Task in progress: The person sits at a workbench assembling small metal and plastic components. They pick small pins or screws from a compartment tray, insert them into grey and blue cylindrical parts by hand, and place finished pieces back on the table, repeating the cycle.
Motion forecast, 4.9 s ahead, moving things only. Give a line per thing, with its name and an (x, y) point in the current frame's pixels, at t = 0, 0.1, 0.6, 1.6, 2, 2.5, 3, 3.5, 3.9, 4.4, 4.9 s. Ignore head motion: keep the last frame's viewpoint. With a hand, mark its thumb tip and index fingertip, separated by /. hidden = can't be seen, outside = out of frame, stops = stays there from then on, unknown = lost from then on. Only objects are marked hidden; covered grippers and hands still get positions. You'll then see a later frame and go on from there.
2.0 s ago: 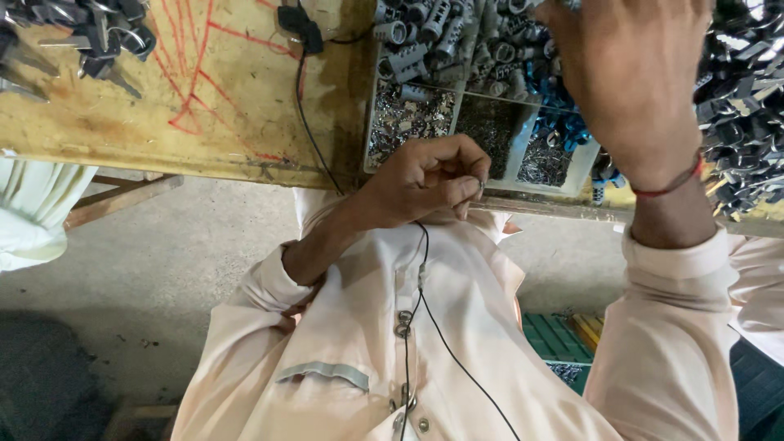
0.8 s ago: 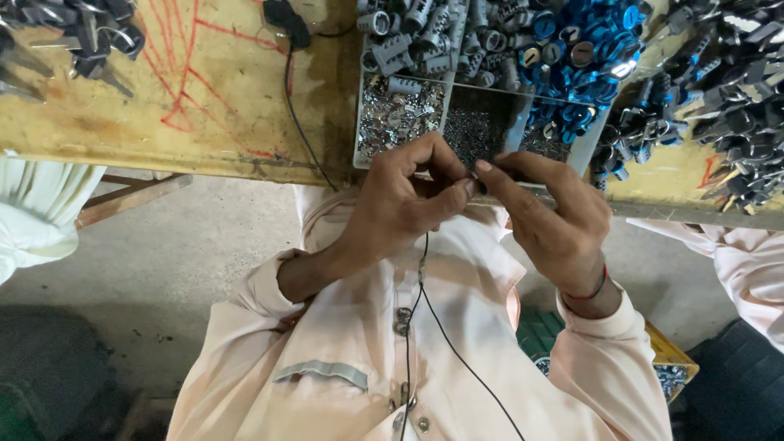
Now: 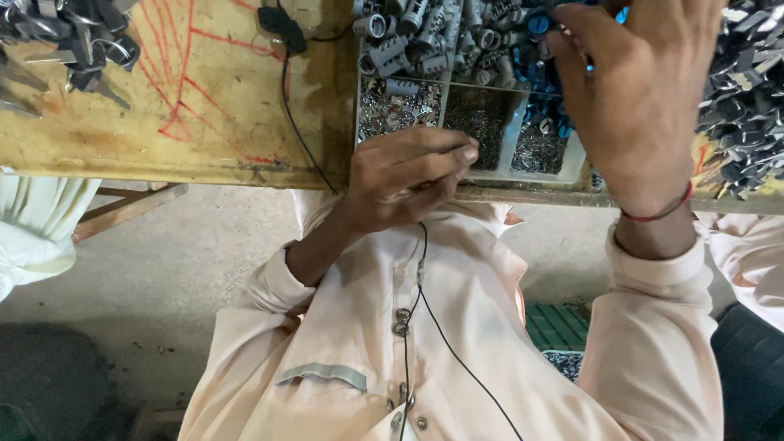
grey lock cylinder: hidden hidden hidden hidden (482, 178) (486, 191) (484, 193) (484, 213) (456, 175) (479, 172) hidden
round blue cap: hidden hidden hidden (549, 107) (507, 163) (501, 189) (492, 188) (494, 210) (467, 176) (492, 173) hidden
bunch of keys with blue-capped cylinders: (636, 119) (636, 119) (636, 119) (636, 119) (636, 119) (636, 119) (636, 119) (636, 119) (636, 119) (665, 150) (592, 207)
left hand: (459, 170)/(467, 157) (455, 171)/(465, 156) (458, 170)/(466, 161) (465, 171)/(471, 160) (469, 199)/(479, 182) (468, 208)/(464, 201) (465, 216)/(471, 205) (488, 216)/(506, 191) (457, 172)/(473, 155) (476, 176)/(499, 155) (552, 240)/(594, 216)
right hand: (582, 66)/(585, 43) (564, 54)/(568, 36) (570, 49)/(571, 34) (552, 110)/(578, 98) (499, 180)/(516, 152) (516, 193)/(503, 168) (503, 186)/(518, 160) (510, 206)/(527, 167) (609, 168)/(611, 147) (713, 187)/(719, 170) (623, 234)/(636, 224)

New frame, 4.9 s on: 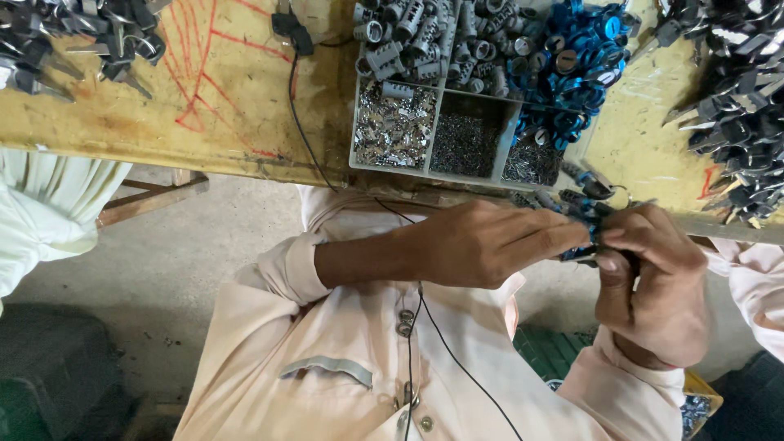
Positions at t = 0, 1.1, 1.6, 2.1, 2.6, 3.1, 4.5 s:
bunch of keys with blue-capped cylinders: (581, 218) (562, 221) (709, 172) (649, 154) stops
tiny metal shutter with spring: hidden hidden hidden hidden hidden (413, 141) (484, 167)
left hand: (544, 251)/(583, 228) (547, 267)/(577, 234) (478, 181)/(494, 137) (411, 144)/(398, 143) (423, 149)/(409, 147) (400, 152)/(410, 134) (472, 175)/(479, 151)
right hand: (618, 251)/(631, 241) (589, 247)/(599, 212) (748, 167)/(754, 149) (471, 159)/(479, 148) (477, 161)/(484, 149) (489, 152)/(491, 143) (497, 167)/(507, 165)

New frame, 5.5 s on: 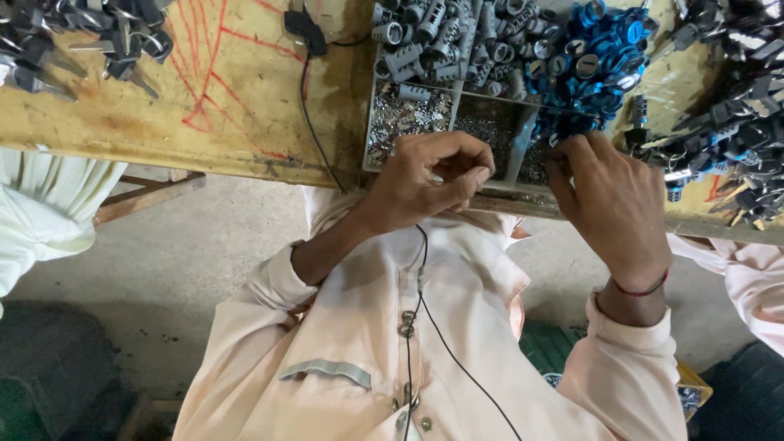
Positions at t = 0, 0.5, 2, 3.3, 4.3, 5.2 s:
grey lock cylinder: hidden hidden hidden hidden (487, 179) (469, 168)
tiny metal shutter with spring: (489, 173) (502, 181) (464, 190) (482, 191) (478, 177) hidden
left hand: (481, 174)/(487, 169) (489, 181)/(498, 176) (457, 186)/(460, 186) (474, 193)/(475, 190) (471, 179)/(462, 181) (465, 181)/(464, 163)
right hand: (554, 166)/(569, 165) (510, 185)/(519, 181) (480, 402)/(468, 394) (521, 50)/(519, 22) (511, 178)/(499, 163) (533, 129)/(544, 114)

